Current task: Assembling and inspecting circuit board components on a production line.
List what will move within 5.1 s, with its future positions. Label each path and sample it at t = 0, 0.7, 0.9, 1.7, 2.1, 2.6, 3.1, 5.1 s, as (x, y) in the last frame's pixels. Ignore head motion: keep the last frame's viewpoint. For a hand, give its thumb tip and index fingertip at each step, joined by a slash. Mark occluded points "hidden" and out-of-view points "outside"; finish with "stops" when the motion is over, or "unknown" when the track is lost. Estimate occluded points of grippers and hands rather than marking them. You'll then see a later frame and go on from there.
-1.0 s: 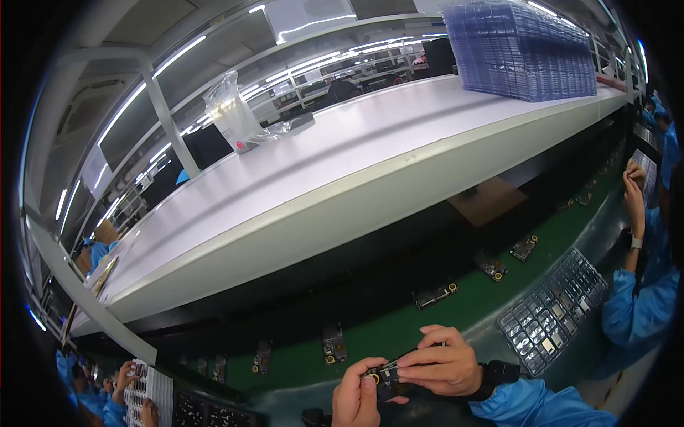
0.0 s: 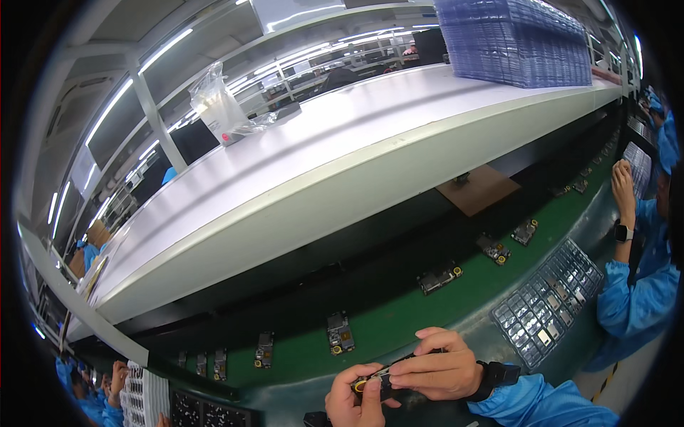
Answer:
black circuit board with yellow ring: (382, 379) (387, 371) (384, 369) (383, 384) (354, 368) (330, 331) stops
black circuit board with yellow ring: (264, 350) (264, 350) (264, 350) (264, 350) (264, 350) (283, 352) (280, 356) (388, 416)
left hand: (375, 379)/(370, 364) (382, 376)/(381, 366) (377, 373)/(373, 360) (377, 375)/(375, 363) (297, 349)/(288, 347) (285, 351)/(283, 351) (295, 351)/(273, 343) (364, 377)/(374, 373)
right hand: (405, 380)/(393, 379) (401, 370)/(403, 360) (396, 374)/(397, 362) (389, 383)/(399, 381) (357, 367)/(364, 370) (365, 407)/(359, 401) (449, 410)/(440, 402) (395, 383)/(384, 376)

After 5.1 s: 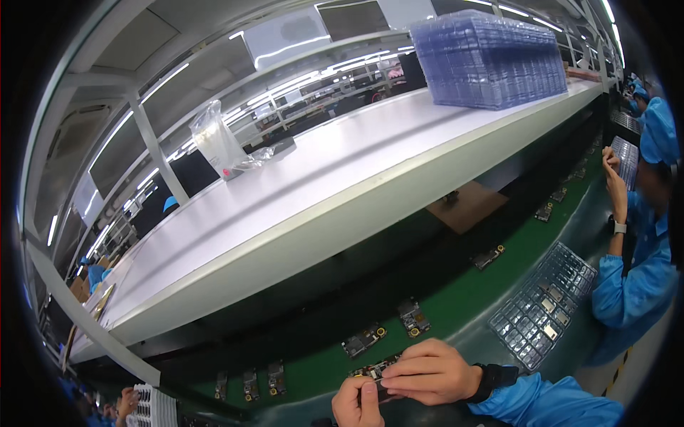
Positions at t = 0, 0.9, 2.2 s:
left hand: (368, 384)/(377, 381) (363, 390)/(360, 370) (375, 388)/(361, 378)

